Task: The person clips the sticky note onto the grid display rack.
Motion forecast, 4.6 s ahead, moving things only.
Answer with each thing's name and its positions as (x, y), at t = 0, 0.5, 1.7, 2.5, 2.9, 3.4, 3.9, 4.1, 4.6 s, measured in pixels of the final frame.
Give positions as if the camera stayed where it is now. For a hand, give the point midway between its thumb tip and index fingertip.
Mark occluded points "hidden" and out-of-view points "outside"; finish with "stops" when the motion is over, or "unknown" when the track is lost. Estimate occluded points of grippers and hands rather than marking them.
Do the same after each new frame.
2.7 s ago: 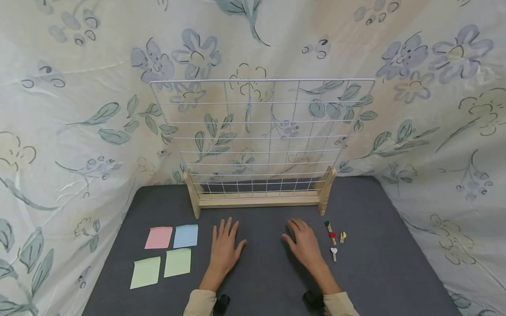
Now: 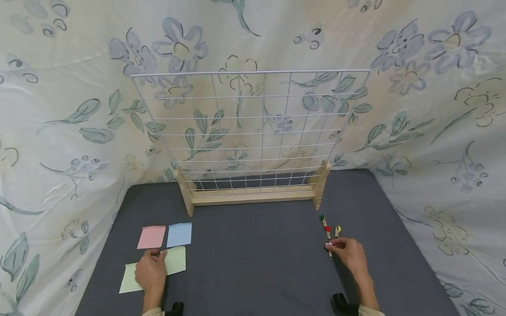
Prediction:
green sticky note: (175, 260) (177, 262) (199, 253) (206, 236) (205, 232) (205, 224) (203, 216) (202, 211) (196, 201)
wooden clothespin with white heart: (329, 248) (324, 246) (301, 234) (284, 218) (279, 214) (277, 207) (271, 197) (269, 193) (266, 186)
left hand: (159, 254) (164, 254) (187, 244) (195, 228) (195, 224) (195, 215) (195, 206) (194, 201) (187, 190)
right hand: (331, 247) (326, 242) (301, 231) (285, 216) (279, 212) (277, 204) (270, 194) (268, 190) (265, 182)

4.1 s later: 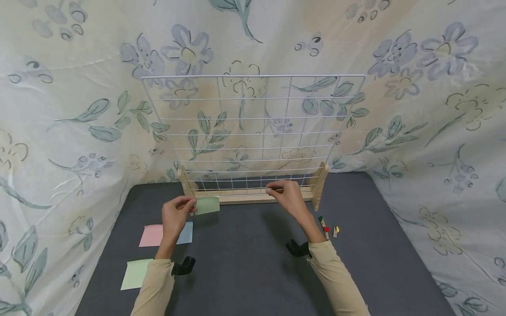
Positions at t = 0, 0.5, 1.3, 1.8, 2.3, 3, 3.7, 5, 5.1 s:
green sticky note: (206, 205) (202, 194) (201, 181) (198, 174) (199, 168) (197, 151) (192, 136) (188, 108) (188, 108)
wooden clothespin with white heart: (269, 192) (266, 185) (261, 170) (260, 165) (256, 155) (245, 139) (232, 121) (199, 73) (195, 71)
left hand: (196, 200) (190, 188) (187, 174) (185, 167) (185, 159) (183, 142) (176, 128) (170, 96) (170, 94)
right hand: (268, 189) (265, 182) (260, 168) (259, 161) (256, 152) (244, 136) (232, 117) (197, 64) (193, 62)

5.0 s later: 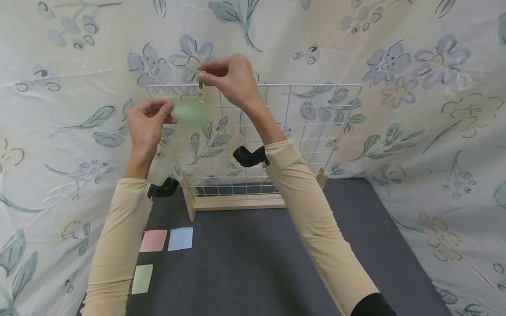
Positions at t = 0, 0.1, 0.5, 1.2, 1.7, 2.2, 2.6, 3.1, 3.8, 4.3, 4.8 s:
green sticky note: (190, 113) (190, 113) (188, 108) (188, 103) (188, 104) (188, 104) (187, 105) stops
wooden clothespin with white heart: (201, 80) (197, 78) (187, 78) (183, 79) (182, 81) stops
left hand: (173, 101) (173, 100) (171, 95) (171, 89) (170, 87) (171, 88) (169, 90) (169, 94) (165, 114) (167, 133) (170, 150)
right hand: (198, 72) (195, 70) (185, 69) (179, 71) (178, 73) (178, 75) (190, 82) (206, 104) (215, 127) (231, 135) (244, 150)

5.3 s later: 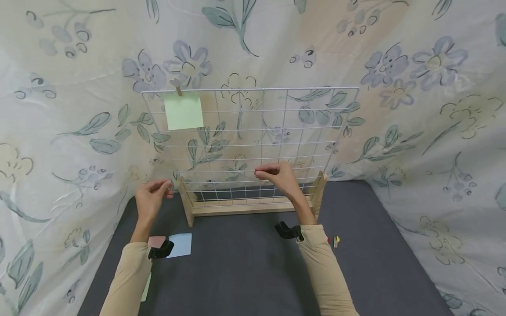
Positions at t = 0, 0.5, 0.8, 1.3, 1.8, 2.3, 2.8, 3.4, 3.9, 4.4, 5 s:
blue sticky note: (180, 245) (180, 245) (180, 245) (180, 245) (180, 245) (183, 243) (185, 244) (192, 233) (196, 231) (204, 220) (213, 208)
wooden clothespin with yellow decoration: (337, 241) (337, 241) (337, 241) (337, 241) (337, 241) (335, 239) (334, 240) (336, 234) (327, 226) (311, 214) (299, 204)
left hand: (171, 181) (172, 207) (174, 224) (168, 236) (167, 240) (169, 239) (171, 241) (177, 232) (183, 226) (191, 214) (201, 200)
right hand: (258, 172) (269, 189) (275, 203) (292, 215) (336, 225) (340, 239) (339, 240) (339, 231) (329, 223) (312, 213) (298, 202)

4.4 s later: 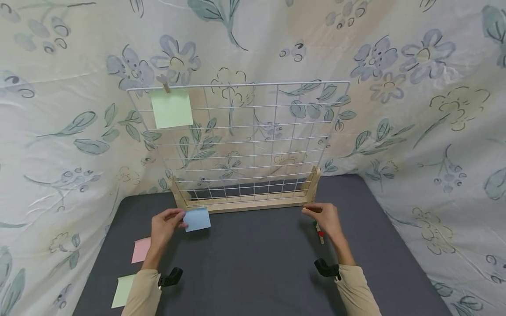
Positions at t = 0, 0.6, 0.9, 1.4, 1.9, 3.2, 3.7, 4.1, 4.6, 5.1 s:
blue sticky note: (197, 219) (206, 206) (206, 201) (208, 190) (218, 178) (225, 154) (228, 143) (223, 127) (221, 111) (217, 110)
wooden clothespin with yellow decoration: (304, 210) (292, 200) (283, 194) (276, 181) (266, 165) (255, 135) (256, 123) (255, 112) (240, 91) (223, 76)
left hand: (185, 213) (194, 199) (193, 193) (195, 184) (205, 170) (212, 143) (214, 132) (207, 113) (205, 96) (202, 94)
right hand: (306, 209) (292, 198) (284, 191) (277, 178) (267, 162) (257, 130) (258, 117) (256, 108) (241, 86) (223, 66)

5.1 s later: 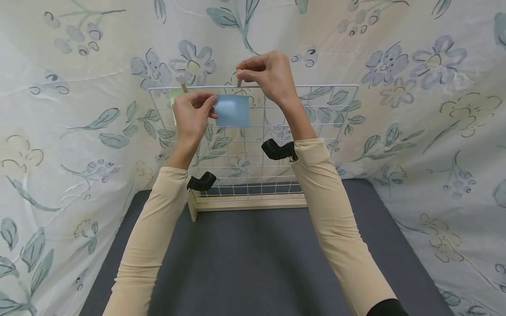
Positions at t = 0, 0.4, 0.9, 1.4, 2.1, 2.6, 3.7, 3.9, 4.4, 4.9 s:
wooden clothespin with yellow decoration: (239, 78) (234, 79) (232, 83) stops
left hand: (218, 95) (216, 93) (217, 90) (218, 89) (216, 88) (217, 88) (214, 102) (214, 109) (211, 129) (212, 149)
right hand: (239, 69) (233, 71) (231, 74) (227, 76) (227, 75) (227, 74) (249, 86) (253, 99) (260, 121) (268, 144)

